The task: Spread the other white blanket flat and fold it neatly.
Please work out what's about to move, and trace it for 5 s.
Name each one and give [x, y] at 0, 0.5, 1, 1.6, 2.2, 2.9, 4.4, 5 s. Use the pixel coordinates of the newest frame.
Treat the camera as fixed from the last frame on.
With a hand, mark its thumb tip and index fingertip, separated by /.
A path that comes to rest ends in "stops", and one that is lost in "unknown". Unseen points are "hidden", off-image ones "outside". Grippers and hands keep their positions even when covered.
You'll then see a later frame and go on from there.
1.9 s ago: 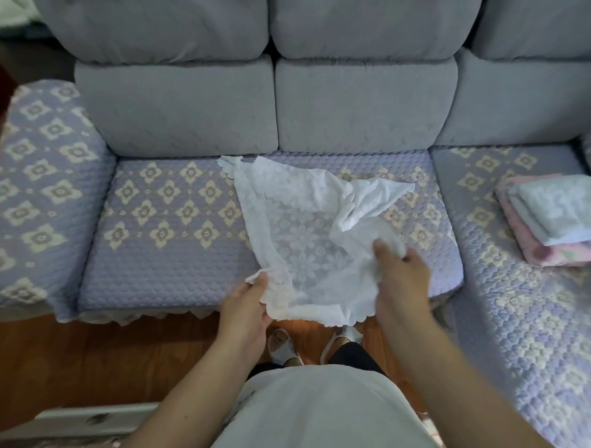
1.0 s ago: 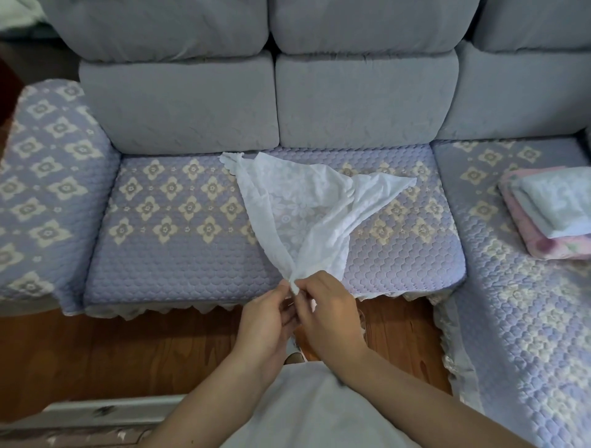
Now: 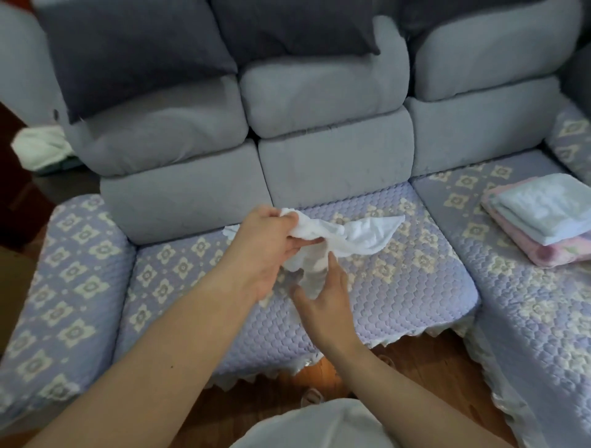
white embossed floral blanket: [319, 245] [325, 229] [296, 193] [285, 222] [284, 11] [206, 86] [338, 235] [341, 255]
left hand: [294, 218]/[294, 219] [305, 138]/[306, 140] [224, 39]/[231, 34] [130, 186]/[135, 169] unknown
right hand: [291, 281]/[325, 247] [354, 180]/[334, 166] [367, 238]/[369, 246] [402, 184]/[399, 184] unknown

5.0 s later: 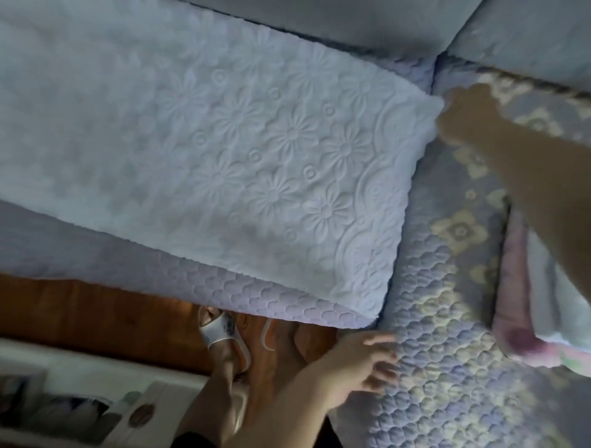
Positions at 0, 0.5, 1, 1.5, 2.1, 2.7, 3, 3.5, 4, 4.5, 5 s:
white embossed floral blanket: [212, 152] [205, 132] [102, 119] [60, 104] [70, 114] [121, 122] [152, 127] [160, 126] [160, 122] [155, 122] [150, 123]
left hand: [389, 357]/[399, 339] [1, 278]/[17, 277] outside outside outside outside outside outside outside/[1, 188] outside/[1, 191] outside
right hand: [437, 117]/[443, 102] [215, 219]/[209, 206] outside outside outside [67, 217]/[80, 225] [87, 224]/[79, 229] [115, 233]/[113, 236] [121, 214]/[109, 223] [76, 256]/[82, 230] [73, 241]/[83, 218]

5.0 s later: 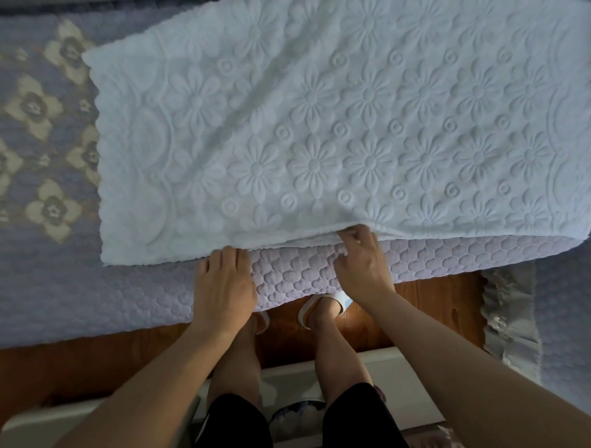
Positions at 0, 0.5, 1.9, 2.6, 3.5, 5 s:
white embossed floral blanket: [342, 125] [340, 122] [345, 125] [364, 128] [401, 132] [227, 143]
left hand: [238, 283]/[237, 260] [254, 286]/[260, 249] [233, 232]/[242, 254] [326, 262]/[332, 236] [329, 263]/[330, 237] [149, 275]/[152, 277]
right hand: [342, 256]/[336, 233] [367, 226]/[367, 229] [404, 230]/[407, 239] [488, 204]/[471, 205] outside [130, 76]/[138, 66]

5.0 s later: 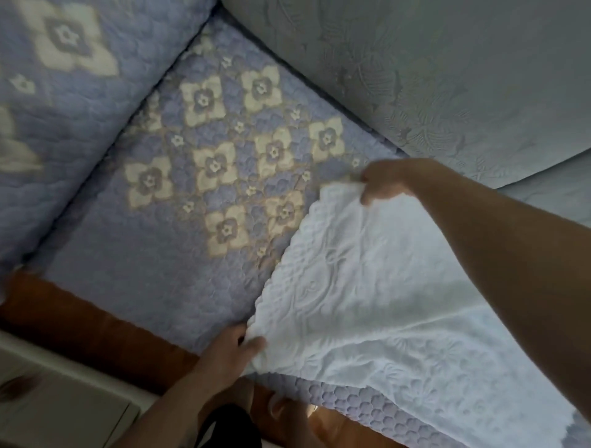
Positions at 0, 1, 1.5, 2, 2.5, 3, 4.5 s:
white embossed floral blanket: [416, 314] [413, 300] [407, 307] [414, 304] [452, 322] [457, 337] outside
left hand: [263, 335]/[263, 338] [234, 339]/[225, 332] [244, 326]/[239, 329] [244, 329]/[236, 322] [249, 330]/[234, 317] [251, 346]/[255, 354] outside
right hand: [366, 201]/[368, 190] [303, 360]/[305, 345] [280, 355]/[283, 330] [312, 367]/[311, 349] [444, 416]/[427, 418] [451, 431]/[441, 433] outside

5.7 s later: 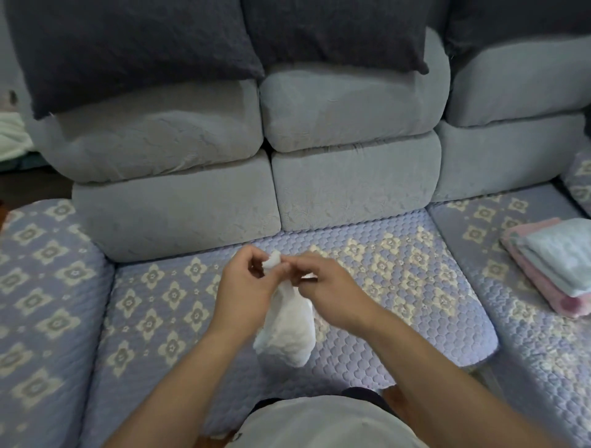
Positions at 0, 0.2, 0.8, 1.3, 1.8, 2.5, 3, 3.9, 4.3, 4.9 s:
white embossed floral blanket: [286, 319] [289, 293] [345, 193] [378, 165] [335, 178] [349, 252] [431, 300] [410, 287] [385, 307] [368, 275]
left hand: [290, 265]/[276, 267] [282, 211]/[271, 215] [356, 40]/[349, 35] outside outside [222, 212]/[233, 206] [293, 271]/[299, 273] [338, 362]/[347, 349] [350, 401]/[347, 390] [307, 262]/[305, 262]
right hand: [305, 287]/[275, 261] [312, 254]/[305, 222] [374, 156]/[377, 120] [334, 253]/[371, 241] [435, 240]/[435, 236] [512, 234]/[513, 237] [554, 248]/[568, 255] [504, 314]/[491, 304] [478, 357]/[467, 347] [413, 241]/[412, 242]

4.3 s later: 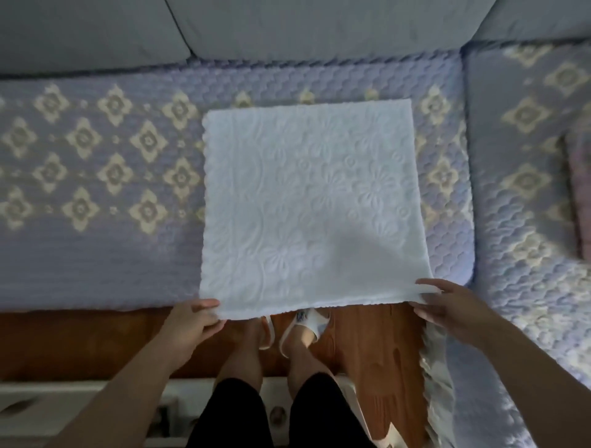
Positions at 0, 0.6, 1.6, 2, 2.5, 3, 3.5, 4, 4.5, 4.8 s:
white embossed floral blanket: [314, 208] [308, 155] [305, 154] [304, 137] [298, 141] [347, 115] [369, 143] [361, 140] [473, 193] outside
left hand: [217, 319]/[220, 305] [211, 117]/[211, 117] [305, 130]/[299, 110] [252, 108]/[238, 88] [219, 147]/[224, 151] [389, 119]/[374, 86] [354, 145]/[348, 122] [337, 140]/[320, 126] [441, 161]/[435, 165] outside
right hand: [423, 302]/[414, 285] [405, 109]/[405, 111] [364, 112]/[385, 94] [329, 99]/[349, 75] [290, 108]/[295, 93] [371, 87]/[374, 84] [411, 121]/[414, 103] [396, 118]/[427, 105] [535, 196]/[510, 199] outside

